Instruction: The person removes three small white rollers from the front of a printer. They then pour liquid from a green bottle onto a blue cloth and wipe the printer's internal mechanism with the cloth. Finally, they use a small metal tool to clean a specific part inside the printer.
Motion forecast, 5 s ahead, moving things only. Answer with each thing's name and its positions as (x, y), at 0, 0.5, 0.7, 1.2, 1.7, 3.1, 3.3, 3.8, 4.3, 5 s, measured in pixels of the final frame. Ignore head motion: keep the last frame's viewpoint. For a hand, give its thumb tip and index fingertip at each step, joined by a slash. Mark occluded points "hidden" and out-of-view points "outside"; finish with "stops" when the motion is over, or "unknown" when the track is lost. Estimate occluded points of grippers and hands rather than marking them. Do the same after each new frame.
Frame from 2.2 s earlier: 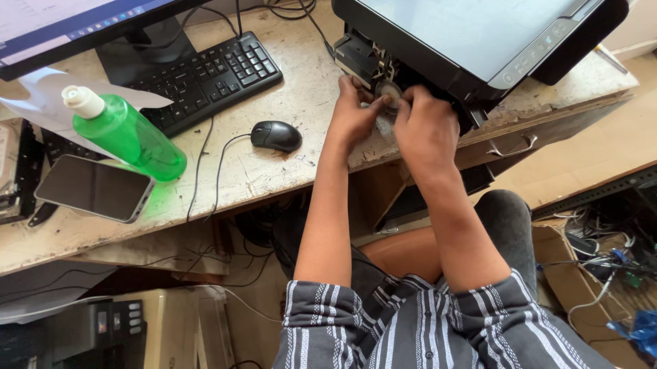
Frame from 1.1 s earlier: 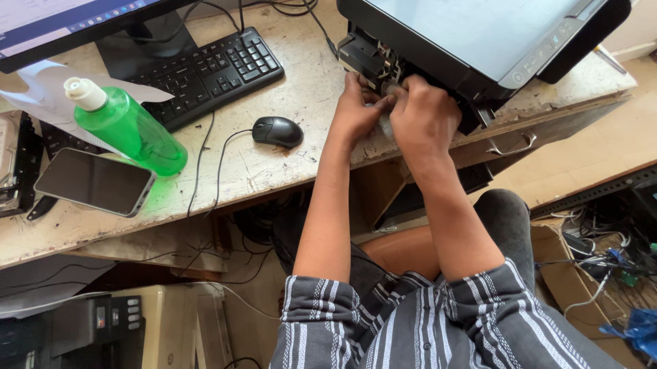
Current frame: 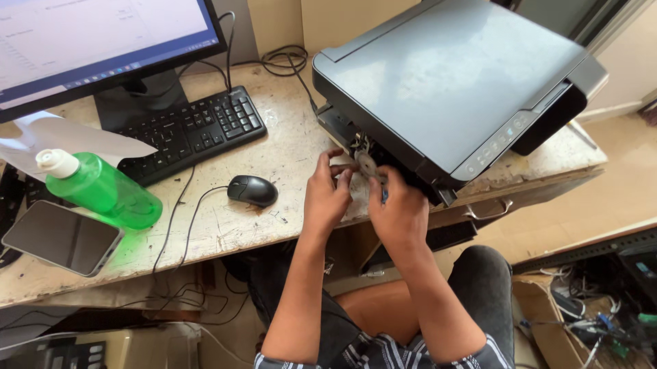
small blue cloth: (384, 193) hidden hidden hidden hidden (269, 147) stops
left hand: (348, 173)/(341, 153) (353, 168)/(335, 151) (351, 169)/(334, 154) (351, 172)/(335, 157) (353, 171)/(336, 154) (342, 169)/(337, 161) (335, 166)/(333, 161) (344, 167)/(339, 152) (356, 166)/(342, 158) (357, 163)/(339, 158)
right hand: (372, 179)/(379, 173) (370, 174)/(374, 174) (369, 174)/(374, 173) (370, 173)/(375, 175) (366, 173)/(370, 174) (375, 185)/(382, 162) (374, 173)/(375, 157) (366, 162)/(372, 160) stops

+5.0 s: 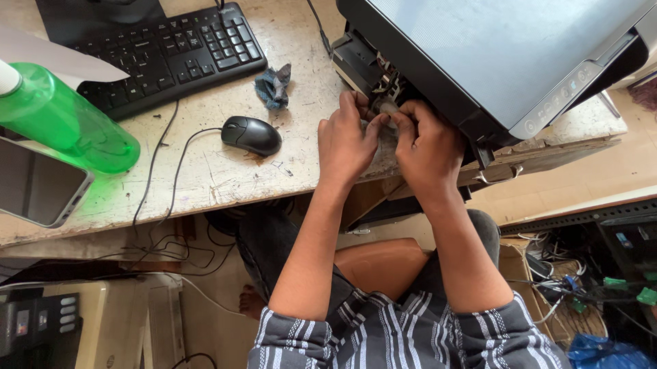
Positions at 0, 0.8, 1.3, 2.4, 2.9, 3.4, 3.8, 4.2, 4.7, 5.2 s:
left hand: (384, 114)/(363, 106) (373, 117)/(356, 100) (374, 119)/(353, 99) (371, 123)/(353, 101) (368, 115)/(352, 100) (373, 120)/(352, 100) (369, 121)/(351, 101) (368, 117)/(351, 101) (367, 115)/(352, 98) (372, 117)/(354, 101)
right hand: (397, 114)/(401, 115) (400, 113)/(403, 111) (399, 112)/(402, 112) (396, 113)/(401, 106) stops

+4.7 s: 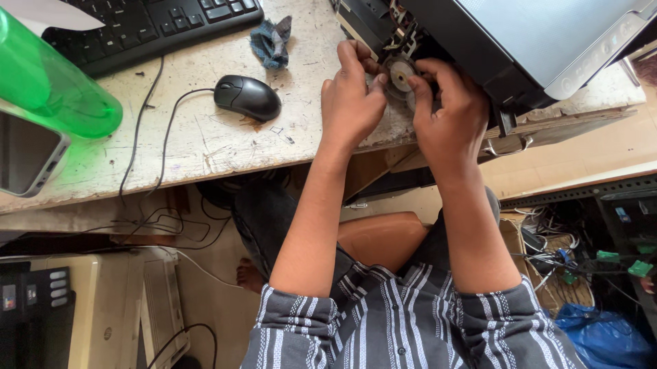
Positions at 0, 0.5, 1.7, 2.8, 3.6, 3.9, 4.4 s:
left hand: (379, 78)/(364, 57) (383, 81)/(365, 61) (376, 79)/(358, 56) (381, 84)/(358, 60) (385, 91)/(366, 61) (386, 94)/(377, 65) (385, 92)/(386, 74)

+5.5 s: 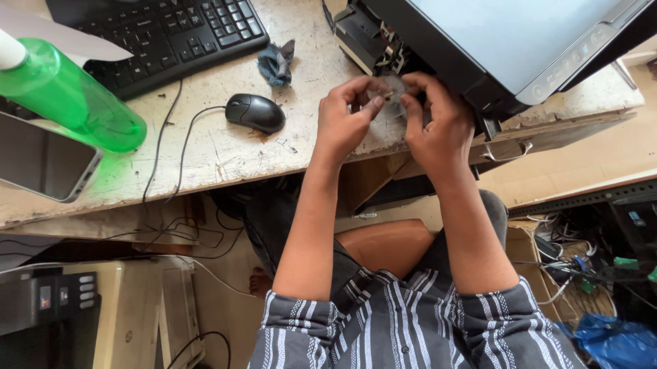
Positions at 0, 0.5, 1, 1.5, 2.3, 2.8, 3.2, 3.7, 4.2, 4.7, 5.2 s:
clear plastic encoder disc: (390, 95) (368, 121) (360, 131) (351, 133) (349, 130) (351, 131) (353, 132) (354, 125) (345, 122) (316, 119) (194, 123)
left hand: (379, 103)/(382, 92) (355, 120)/(368, 109) (328, 134)/(346, 114) (359, 147)/(357, 104) (341, 136)/(349, 103) (344, 136)/(352, 103) (345, 137)/(354, 105) (352, 138)/(355, 100) (349, 128)/(332, 88) (319, 117)/(311, 99) (195, 120)/(190, 110)
right hand: (406, 95)/(409, 78) (391, 124)/(390, 127) (375, 139)/(378, 143) (370, 145)/(371, 142) (366, 132)/(381, 116) (358, 135)/(376, 118) (363, 138)/(378, 120) (357, 128)/(376, 112) (363, 113)/(362, 100) (363, 118)/(357, 125) (331, 121)/(335, 112)

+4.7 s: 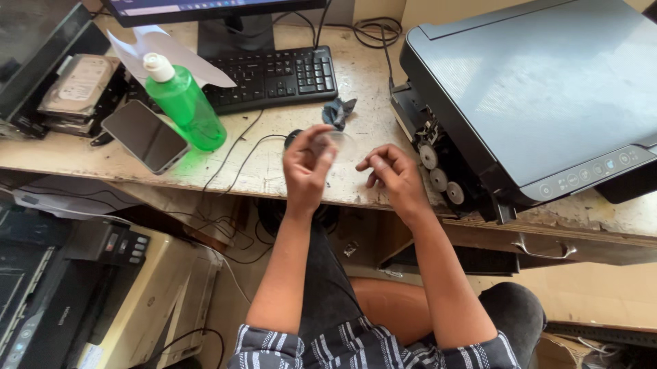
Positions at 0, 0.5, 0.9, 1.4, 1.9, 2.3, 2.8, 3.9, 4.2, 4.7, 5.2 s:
clear plastic encoder disc: (335, 149) (246, 128) (246, 119) (235, 129) (243, 127) (257, 127) (249, 120) (252, 106) (274, 77) (248, 118) (233, 115)
small blue cloth: (338, 112) (338, 112) (320, 111) (134, 66) (189, 46) (306, 54) (320, 91) (322, 88) (328, 83) (315, 90) (267, 51)
green bottle with white cap: (185, 106) (185, 106) (185, 106) (180, 112) (198, 102) (264, 89) (263, 96) (265, 83) (275, 61) (262, 91) (239, 82)
left hand: (337, 148)/(335, 133) (247, 126)/(246, 119) (243, 121)/(243, 113) (245, 120)/(242, 117) (253, 124)/(251, 116) (254, 123)/(257, 119) (246, 121)/(247, 117) (249, 105)/(247, 102) (267, 80)/(267, 80) (246, 116)/(245, 113) (229, 117)/(226, 112)
right hand: (373, 158)/(368, 163) (349, 155)/(357, 149) (318, 116)/(318, 111) (147, 56)/(123, 50) (188, 56)/(186, 44) (307, 59)/(306, 59) (323, 76)/(317, 88) (330, 81)/(321, 79) (338, 79)/(328, 79) (319, 81)/(316, 77) (271, 67)/(271, 46)

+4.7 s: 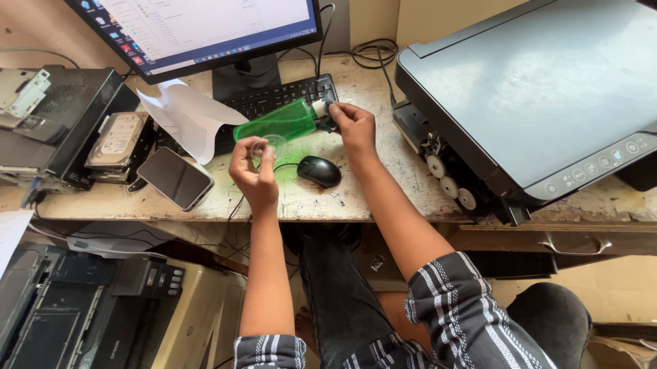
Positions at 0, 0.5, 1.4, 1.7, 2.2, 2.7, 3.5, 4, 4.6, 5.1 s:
clear plastic encoder disc: (270, 150) (257, 149) (250, 148) (260, 150) (296, 146) stops
small blue cloth: (328, 115) (281, 89) (311, 119) (312, 129) (308, 133) (309, 135) (308, 135) (310, 139) (323, 119) (310, 134)
green bottle with white cap: (280, 123) (259, 120) (221, 136) stops
left hand: (269, 148)/(267, 145) (254, 151)/(250, 147) (245, 153)/(243, 149) (257, 153)/(254, 147) (305, 150)/(298, 135) (303, 144)/(296, 133) (308, 146)/(295, 129) (311, 147)/(296, 130) (304, 147)/(290, 129) (305, 145)/(291, 129)
right hand: (331, 106)/(328, 103) (286, 102)/(284, 84) (321, 117)/(309, 117) (320, 128)/(310, 126) (313, 141)/(309, 134) (313, 144)/(309, 138) (315, 144)/(309, 137) (313, 143)/(310, 133) (330, 119)/(318, 124) (312, 143)/(309, 135)

